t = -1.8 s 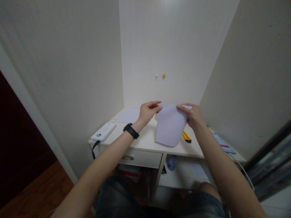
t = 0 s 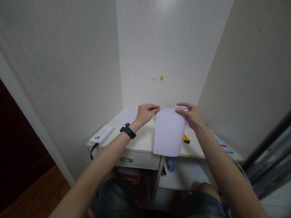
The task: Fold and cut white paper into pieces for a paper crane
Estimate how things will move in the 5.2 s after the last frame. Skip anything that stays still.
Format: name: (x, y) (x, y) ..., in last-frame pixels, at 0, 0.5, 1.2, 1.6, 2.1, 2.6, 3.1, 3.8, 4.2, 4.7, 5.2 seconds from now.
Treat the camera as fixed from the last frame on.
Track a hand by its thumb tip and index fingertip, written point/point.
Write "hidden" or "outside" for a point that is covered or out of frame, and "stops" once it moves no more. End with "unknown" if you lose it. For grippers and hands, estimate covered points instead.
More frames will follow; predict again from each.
left hand: (160, 109)/(160, 108) (159, 109)/(159, 107) (159, 110)/(159, 107) (159, 110)/(159, 108) (158, 111)/(159, 109) (156, 110)/(156, 108) (157, 110)/(157, 109) (161, 116)/(160, 116) (159, 114)/(157, 114) (157, 117)/(155, 118) (155, 116)/(153, 117)
right hand: (175, 110)/(177, 106) (175, 116)/(174, 109) (178, 113)/(178, 110) (179, 112)/(179, 111) (179, 113)/(180, 111) (177, 115)/(181, 119) (180, 112)/(181, 114) (181, 114)/(183, 119) (178, 117)/(180, 120) (173, 123)/(175, 125) unknown

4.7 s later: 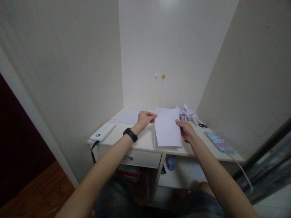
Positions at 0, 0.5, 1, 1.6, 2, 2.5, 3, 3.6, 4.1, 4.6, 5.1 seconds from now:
folded white paper sheet: (167, 128) (167, 127) (165, 125) (165, 123) (163, 122) (162, 122) (161, 122) (160, 125) (159, 135) (157, 134) (160, 137)
left hand: (158, 116)/(156, 117) (157, 115)/(155, 116) (157, 119)/(156, 121) (155, 118)/(154, 120) (154, 117)/(153, 119) (153, 116)/(151, 118) (152, 115)/(150, 117) (152, 119)/(149, 121) (154, 127)/(149, 128) (168, 149)/(167, 142) (172, 156)/(169, 146)

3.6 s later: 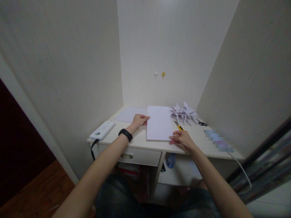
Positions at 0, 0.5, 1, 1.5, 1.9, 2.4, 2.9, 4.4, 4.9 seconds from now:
folded white paper sheet: (160, 124) (159, 133) (157, 133) (159, 135) (159, 135) (159, 137) (155, 138) stops
left hand: (151, 117)/(149, 119) (154, 126)/(149, 127) (168, 147)/(166, 141) (171, 154)/(169, 144) (171, 154)/(168, 144) (167, 134)/(166, 129) (163, 129)/(165, 125) (164, 131)/(166, 127) (162, 129)/(164, 124)
right hand: (168, 138)/(174, 137) (171, 132)/(171, 131) (164, 138)/(162, 133) (166, 130)/(166, 127) (168, 125)/(167, 124) (167, 123)/(169, 124) (166, 124)/(169, 124) (161, 146)/(162, 147) (162, 138)/(165, 139)

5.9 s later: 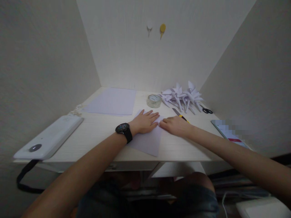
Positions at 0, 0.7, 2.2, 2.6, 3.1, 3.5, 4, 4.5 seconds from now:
folded white paper sheet: (147, 136) (148, 136) (146, 135) (151, 132) (147, 126) (162, 131) (158, 137) (156, 140)
left hand: (158, 124)/(160, 116) (158, 124)/(160, 115) (158, 122)/(163, 117) (165, 132)/(154, 127) (155, 137)/(155, 136) (161, 127)/(159, 126) (152, 111)/(151, 111) (147, 121)/(145, 125)
right hand: (164, 127)/(163, 126) (159, 152)/(162, 152) (160, 158)/(160, 157) (169, 128)/(174, 137) (173, 127)/(173, 129) (174, 131)/(168, 132) (210, 125)/(202, 124) unknown

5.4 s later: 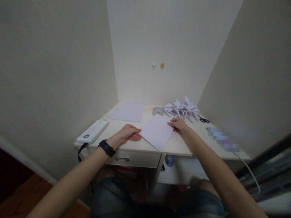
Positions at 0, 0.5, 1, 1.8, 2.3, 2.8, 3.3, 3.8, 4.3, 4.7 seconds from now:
folded white paper sheet: (158, 131) (163, 136) (164, 132) (161, 129) (161, 128) (156, 133) (157, 133) (155, 132) stops
yellow utility knife: hidden hidden (183, 127) (183, 132) (183, 137) (180, 134) (179, 134) (181, 140) stops
left hand: (143, 131)/(141, 134) (151, 140)/(148, 142) (169, 153)/(164, 141) (165, 132)/(163, 135) (173, 134)/(170, 133) (172, 139)/(165, 131) (159, 133)/(158, 127) (160, 133)/(158, 126) (160, 136)/(158, 128) (159, 136)/(158, 128)
right hand: (167, 124)/(169, 123) (168, 120)/(167, 119) (182, 129)/(187, 130) (185, 135)/(187, 135) (182, 137)/(183, 138) (181, 136)/(178, 133) (177, 135)/(173, 131) (182, 141)/(176, 137) (175, 141)/(172, 138) (175, 142)/(172, 138)

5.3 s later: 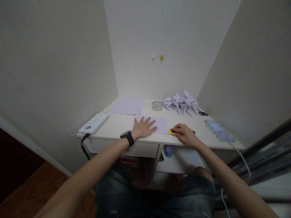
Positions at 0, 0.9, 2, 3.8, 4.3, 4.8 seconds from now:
folded white paper sheet: (152, 125) (152, 126) (151, 122) (153, 118) (156, 122) (155, 124)
yellow utility knife: (176, 132) (177, 132) (183, 127) (177, 128) (179, 127) (180, 128)
right hand: (173, 133)/(169, 131) (173, 134)/(169, 132) (180, 128)/(177, 126) (173, 129)/(172, 128) (176, 129)/(174, 127) (176, 130)/(174, 127)

